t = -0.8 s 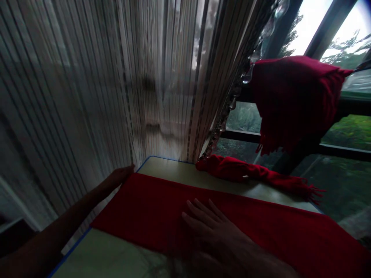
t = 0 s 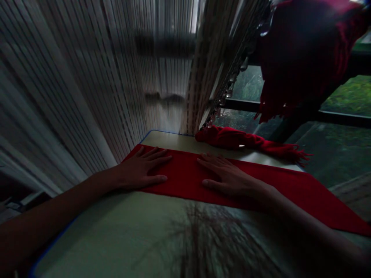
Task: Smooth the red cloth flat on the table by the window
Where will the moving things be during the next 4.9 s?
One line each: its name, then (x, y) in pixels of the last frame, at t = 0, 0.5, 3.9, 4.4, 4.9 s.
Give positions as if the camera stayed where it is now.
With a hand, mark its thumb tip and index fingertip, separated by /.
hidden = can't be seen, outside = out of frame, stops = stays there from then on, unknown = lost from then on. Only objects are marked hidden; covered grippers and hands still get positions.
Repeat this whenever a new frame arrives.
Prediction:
left hand: (167, 179)/(172, 157) (184, 172)/(183, 151) unknown
right hand: (201, 184)/(197, 160) (201, 185)/(196, 160) (162, 170)/(166, 154) (162, 170)/(166, 154) unknown

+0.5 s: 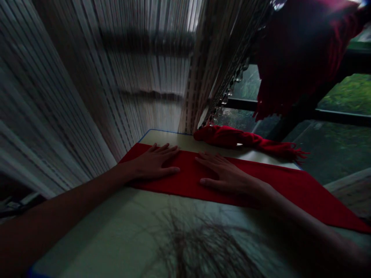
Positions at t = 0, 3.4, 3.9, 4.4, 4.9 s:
right hand: (199, 184)/(195, 159) (160, 168)/(165, 153) (161, 169)/(165, 153) unknown

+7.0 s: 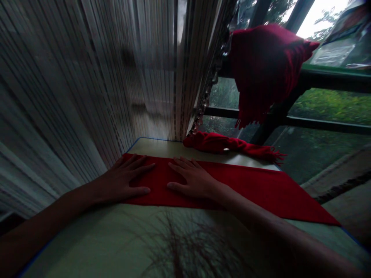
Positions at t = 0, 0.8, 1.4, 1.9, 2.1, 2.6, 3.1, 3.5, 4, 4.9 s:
right hand: (166, 188)/(169, 164) (205, 185)/(203, 165) (211, 186)/(208, 166) (213, 186)/(209, 166) (213, 185)/(209, 166) (213, 185)/(208, 166) stops

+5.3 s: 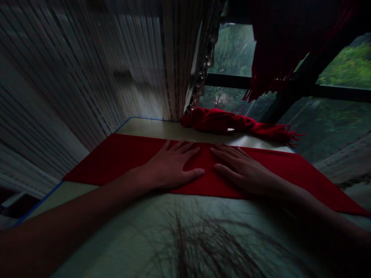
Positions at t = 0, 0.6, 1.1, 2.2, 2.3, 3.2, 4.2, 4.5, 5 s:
left hand: (207, 172)/(201, 148) (207, 173)/(202, 149) (207, 177)/(207, 154) (205, 168)/(196, 142) (206, 168)/(196, 143) unknown

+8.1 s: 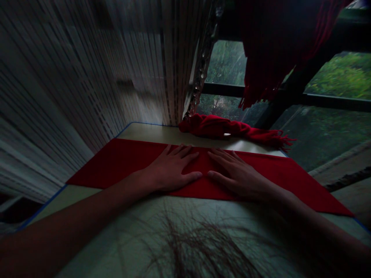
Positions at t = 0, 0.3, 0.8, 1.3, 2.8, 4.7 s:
left hand: (204, 175)/(199, 152) (204, 175)/(199, 152) (204, 175)/(199, 153) (204, 175)/(199, 153) (204, 175)/(200, 153) (191, 169)/(189, 150)

